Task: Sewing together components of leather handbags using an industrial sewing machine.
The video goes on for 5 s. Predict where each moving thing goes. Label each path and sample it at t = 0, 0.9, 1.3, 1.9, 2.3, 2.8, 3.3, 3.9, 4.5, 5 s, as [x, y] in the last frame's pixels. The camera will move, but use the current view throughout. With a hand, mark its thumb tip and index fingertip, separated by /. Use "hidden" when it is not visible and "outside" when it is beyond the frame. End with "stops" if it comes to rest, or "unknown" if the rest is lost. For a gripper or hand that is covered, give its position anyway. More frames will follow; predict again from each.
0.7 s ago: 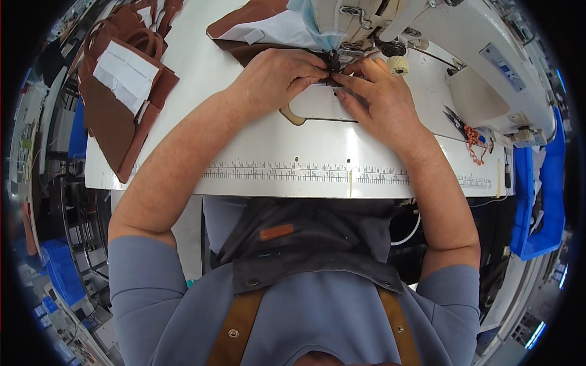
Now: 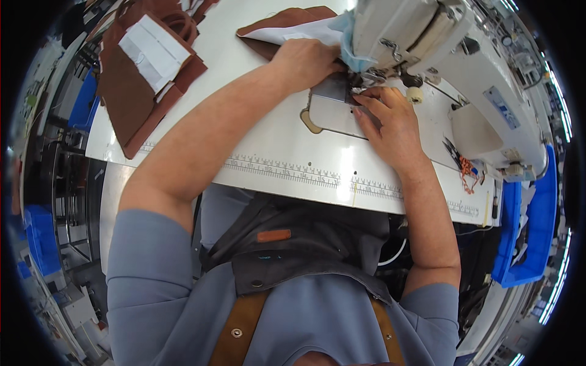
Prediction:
brown leather handbag panel with white lining and handle: [293, 32] [282, 74] [81, 351] [132, 274] [105, 257] [144, 269] [130, 262] [136, 255] [145, 259] [137, 267]
left hand: [336, 67]/[328, 59] outside [21, 180]/[37, 148] [98, 273]/[98, 270] [95, 267]/[98, 265] [125, 280]/[129, 286] [113, 274]/[116, 274] [122, 265]/[124, 260] [138, 268]/[136, 270] [126, 280]/[118, 286]
right hand: [360, 113]/[359, 99] [371, 112]/[366, 97] [376, 98]/[368, 87] [383, 94]/[376, 81] stops

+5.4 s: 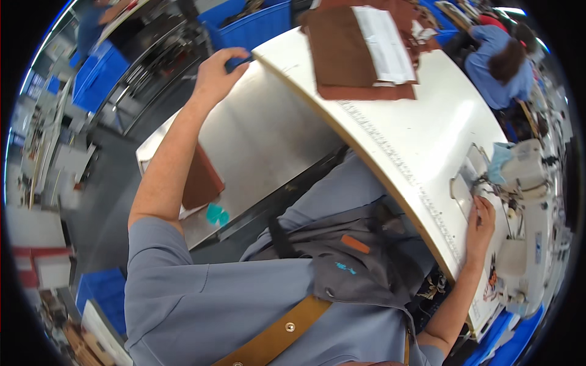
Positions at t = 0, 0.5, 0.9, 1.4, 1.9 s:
brown leather handbag panel with white lining and handle: [355, 48] [351, 38] [352, 36] [323, 15] [334, 25]
left hand: [247, 66]/[243, 55] [418, 75]/[403, 57] [417, 41]/[412, 46] outside outside
right hand: [475, 209]/[476, 199] [472, 212]/[473, 204] [421, 145]/[421, 119] [371, 91]/[382, 65] [389, 95]/[393, 77]

